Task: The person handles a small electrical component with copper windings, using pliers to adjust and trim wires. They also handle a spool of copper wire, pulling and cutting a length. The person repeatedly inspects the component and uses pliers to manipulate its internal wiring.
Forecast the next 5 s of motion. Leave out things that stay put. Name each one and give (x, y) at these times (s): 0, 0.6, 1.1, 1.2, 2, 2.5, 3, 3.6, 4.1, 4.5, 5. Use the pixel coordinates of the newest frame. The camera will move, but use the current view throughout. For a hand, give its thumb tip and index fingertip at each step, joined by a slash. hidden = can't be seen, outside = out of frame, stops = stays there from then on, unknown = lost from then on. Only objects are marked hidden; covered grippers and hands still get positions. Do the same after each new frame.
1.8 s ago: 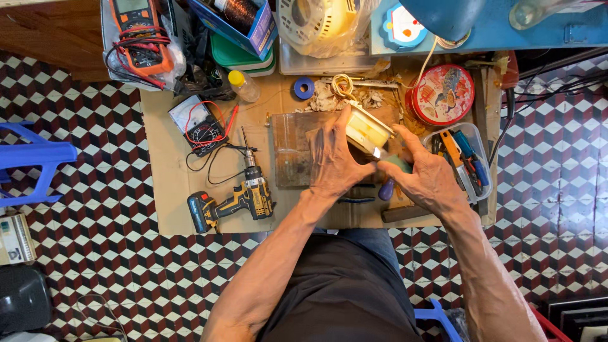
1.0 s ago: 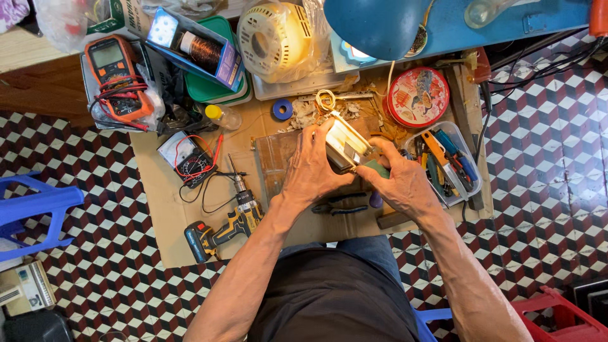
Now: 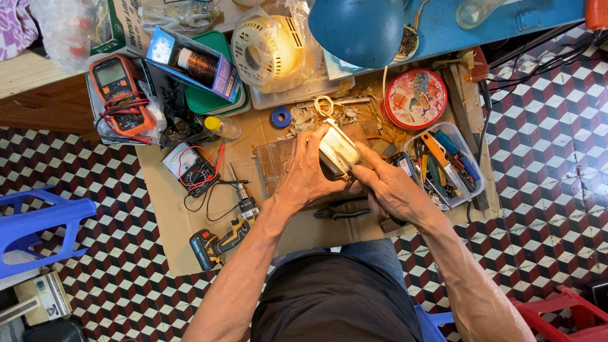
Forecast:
cream transformer bobbin with lead wires: (337, 150) (340, 148) (340, 150) (341, 148) (334, 147) (334, 149) (333, 149) (330, 152) (329, 152) (321, 156) (309, 164)
green-handled utility knife: (382, 179) (389, 161) (376, 163) (377, 163) (369, 164) (366, 150) (371, 135) (362, 141) (381, 164) (362, 179) (349, 185)
left hand: (345, 182)/(326, 124) (345, 183)/(329, 122) (348, 179)/(330, 122) (349, 179)/(331, 121) (341, 177)/(324, 122) (338, 180)/(326, 124) (336, 181)/(324, 117) (332, 186)/(319, 113) (334, 185)/(317, 119) (318, 160)/(293, 129) (308, 173)/(313, 174)
right hand: (358, 169)/(354, 143) (367, 145)/(368, 148) (352, 140)/(360, 148) (352, 138)/(359, 148) (366, 169)/(362, 152) (371, 155)/(357, 137) (363, 134)/(364, 129) (351, 140)/(355, 139) (368, 159)/(371, 160) (340, 159)/(340, 162) (325, 170)/(332, 174)

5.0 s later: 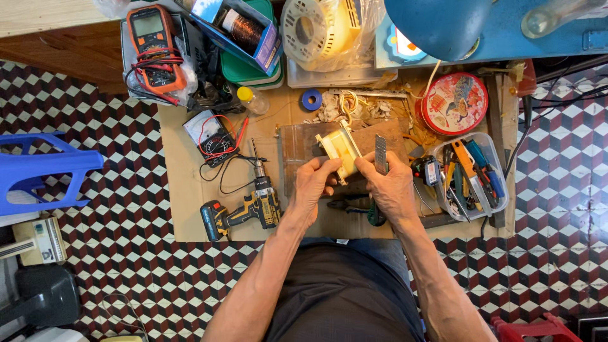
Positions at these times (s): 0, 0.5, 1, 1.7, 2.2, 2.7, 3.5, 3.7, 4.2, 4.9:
cream transformer bobbin with lead wires: (340, 152) (357, 141) (369, 152) (371, 157) (369, 154) (357, 139) (354, 123) (358, 123) (376, 123) (388, 113)
green-handled utility knife: (379, 181) (383, 189) (392, 197) (405, 186) (401, 187) (403, 180) (406, 165) (405, 166) (412, 149) (422, 134)
left hand: (337, 162)/(339, 163) (364, 161)/(358, 156) (373, 174)/(368, 156) (358, 148)/(356, 154) (364, 156)/(353, 141) (352, 146)/(344, 137) (334, 145)/(350, 139) (335, 142)/(354, 137) (353, 118)/(373, 130) (372, 114)/(374, 120)
right hand: (357, 161)/(362, 166) (372, 158)/(367, 161) (388, 162)/(386, 163) (388, 167)/(390, 171) (383, 162)/(383, 166) (396, 148)/(386, 151) (408, 131)/(392, 133) (404, 139)/(384, 139) (396, 142)/(391, 131) (403, 121)/(399, 124)

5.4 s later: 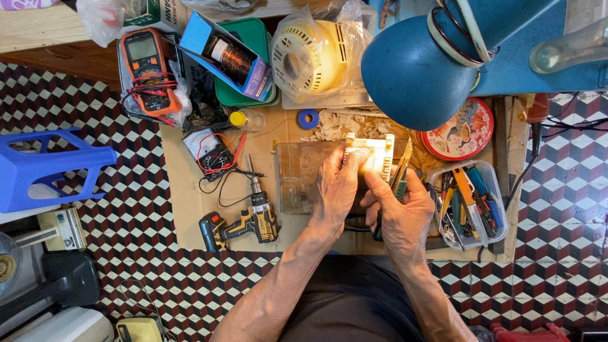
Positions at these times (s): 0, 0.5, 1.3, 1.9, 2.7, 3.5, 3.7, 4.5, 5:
cream transformer bobbin with lead wires: (369, 158) (373, 158) (364, 156) (371, 161) (369, 164) (367, 165) (367, 165) (357, 172) (358, 179)
green-handled utility knife: (396, 185) (399, 187) (389, 187) (378, 189) (372, 190) (370, 188) (372, 186) (384, 185) (414, 204)
left hand: (362, 152)/(368, 151) (366, 151)/(364, 161) (345, 151)/(360, 146) (337, 149)/(357, 149) (334, 151)/(356, 155) (329, 155)/(354, 158) (334, 153)/(355, 159) (333, 160)/(356, 160) (335, 161)/(346, 159)
right hand: (374, 176)/(375, 174) (378, 176)/(376, 170) (365, 179)/(365, 169) (354, 181)/(354, 163) (350, 182)/(346, 161) (350, 180)/(345, 162) (352, 180)/(347, 163) (364, 174)/(358, 162) (433, 175)/(401, 164)

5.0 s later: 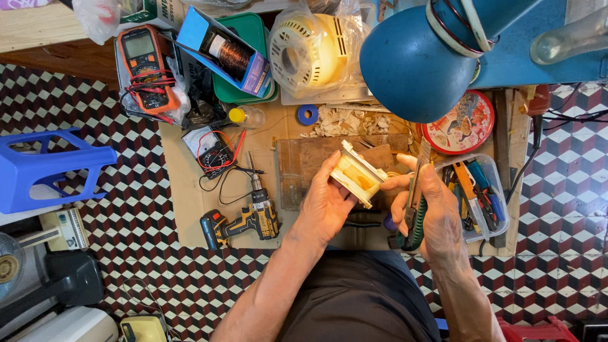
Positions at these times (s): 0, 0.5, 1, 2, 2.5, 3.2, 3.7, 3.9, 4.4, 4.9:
green-handled utility knife: (415, 198) (437, 205) (435, 210) (422, 210) (423, 212) (421, 208) (419, 208) (419, 209) (415, 197) (408, 194)
left hand: (334, 156)/(346, 155) (333, 160)/(342, 156) (325, 157)/(337, 157) (318, 159)/(325, 164) (319, 159)/(327, 163) (317, 160)/(325, 164) (318, 160)/(334, 155) (315, 159)/(337, 155) (316, 161)/(339, 160) (322, 165)/(342, 160)
right hand: (433, 168)/(402, 158) (465, 175)/(429, 162) (462, 185)/(426, 167) (445, 187)/(411, 172) (446, 187)/(412, 173) (442, 185)/(409, 171) (438, 183)/(408, 170) (418, 185)/(403, 172) (395, 189)/(396, 171) (387, 186)/(390, 167)

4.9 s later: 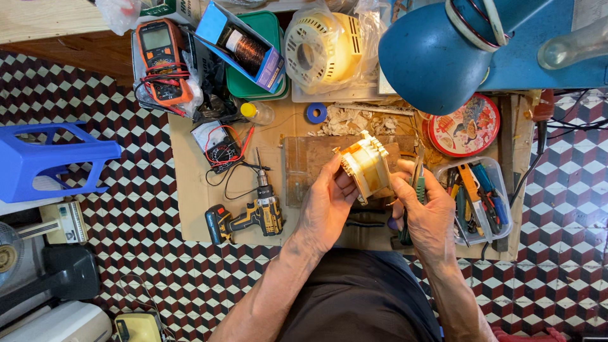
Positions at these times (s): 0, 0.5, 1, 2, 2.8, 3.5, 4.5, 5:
cream transformer bobbin with lead wires: (366, 167) (376, 171) (374, 176) (370, 181) (373, 180) (365, 183) (371, 174) (375, 181)
green-handled utility knife: (417, 190) (417, 183) (413, 184) (408, 193) (411, 194) (401, 196) (398, 185) (403, 194)
left hand: (333, 158)/(353, 155) (347, 166)/(366, 160) (354, 165)/(374, 162) (355, 166)/(360, 165) (356, 171)/(359, 169) (356, 178)/(357, 172) (361, 188)/(356, 179) (368, 187)/(368, 170)
right hand: (397, 181)/(399, 164) (397, 170)/(393, 175) (393, 173)/(387, 176) (386, 179)/(381, 178) (390, 182)/(385, 176) (378, 186)/(374, 179) (366, 174)/(382, 178) (391, 163)/(381, 177)

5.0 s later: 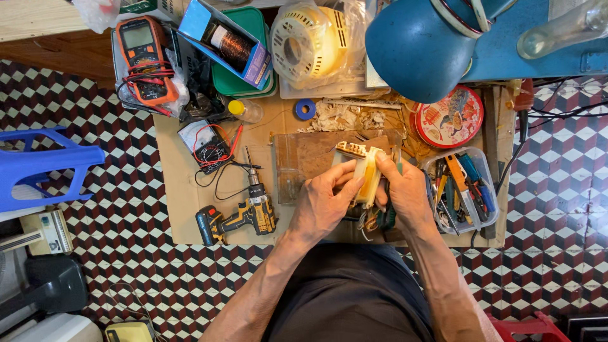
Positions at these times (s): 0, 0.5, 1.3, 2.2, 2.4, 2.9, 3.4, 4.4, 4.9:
cream transformer bobbin with lead wires: (366, 173) (367, 162) (358, 164) (338, 153) (344, 155) (356, 156) (358, 158) (354, 158) (365, 158)
green-handled utility knife: (394, 185) (396, 184) (401, 172) (411, 163) (398, 161) (410, 165) (406, 167) (405, 167) (400, 174)
left hand: (360, 179)/(359, 162) (341, 155)/(342, 141) (343, 152)/(346, 147) (318, 156)/(355, 152) (323, 156)/(361, 160) (327, 159)/(371, 164) (323, 161)/(365, 164) (321, 162)/(365, 162) (334, 148)/(382, 158)
right hand: (382, 154)/(372, 169) (394, 151)/(376, 155) (388, 145)/(378, 159) (392, 141)/(387, 130) (380, 140)/(374, 129) (390, 143)/(383, 133) (394, 145)/(380, 136) (391, 147)/(381, 139) (395, 150)/(377, 143)

